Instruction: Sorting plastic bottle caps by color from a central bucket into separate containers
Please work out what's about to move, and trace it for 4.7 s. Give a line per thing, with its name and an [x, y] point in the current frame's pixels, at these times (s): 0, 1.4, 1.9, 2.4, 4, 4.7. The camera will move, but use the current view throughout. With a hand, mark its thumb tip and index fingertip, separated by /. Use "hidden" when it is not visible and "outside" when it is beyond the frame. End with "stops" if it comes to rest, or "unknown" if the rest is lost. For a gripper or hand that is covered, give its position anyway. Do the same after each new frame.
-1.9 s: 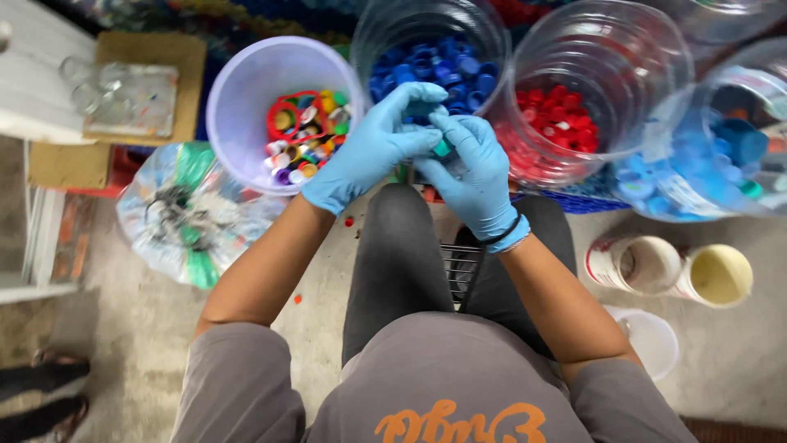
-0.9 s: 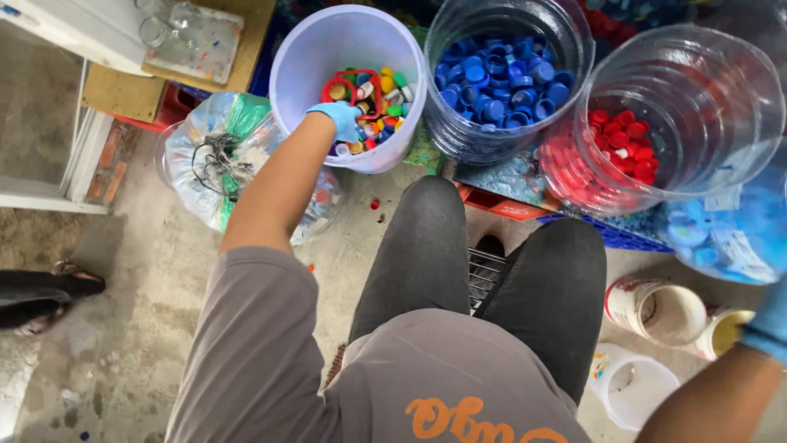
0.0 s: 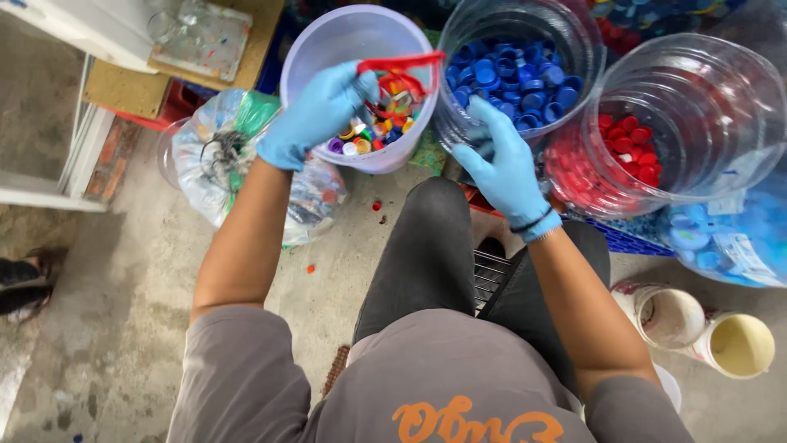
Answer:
red plastic ring handle: [400, 74] hidden hidden hidden [617, 148] [617, 148]
left hand: [379, 77]/[378, 99] [366, 146]/[367, 119] [371, 151]/[377, 137] [371, 119]/[370, 118] [381, 158]/[383, 155] [371, 127]/[373, 129]
right hand: [458, 148]/[472, 100] [589, 191]/[587, 177] [537, 206]/[535, 193] [537, 211]/[536, 196] [658, 184]/[664, 170] [586, 186]/[591, 173]

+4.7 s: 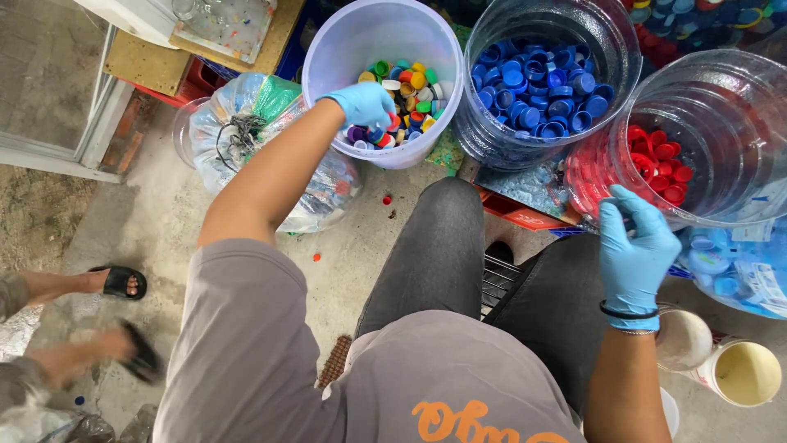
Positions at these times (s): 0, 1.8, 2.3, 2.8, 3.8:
red bottle cap: hidden hidden [414, 93] [519, 162] hidden
left hand: [390, 122]/[392, 125] [370, 126]/[386, 141] [413, 103]/[412, 85] [515, 170]/[550, 141] [373, 120]/[369, 116]
right hand: [607, 203]/[614, 189] [724, 196]/[743, 179] [623, 181]/[626, 167] [523, 160]/[508, 148] [754, 179]/outside

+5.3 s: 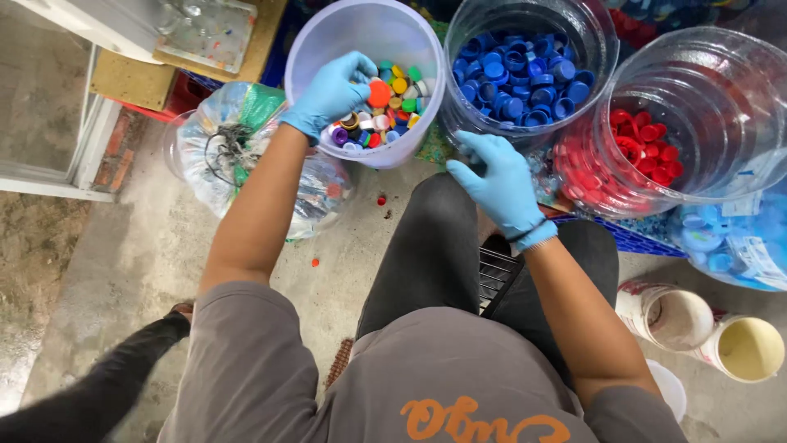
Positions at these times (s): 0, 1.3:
left hand: [366, 92]/[375, 81] [356, 91]/[356, 95]
right hand: [452, 164]/[457, 133] outside

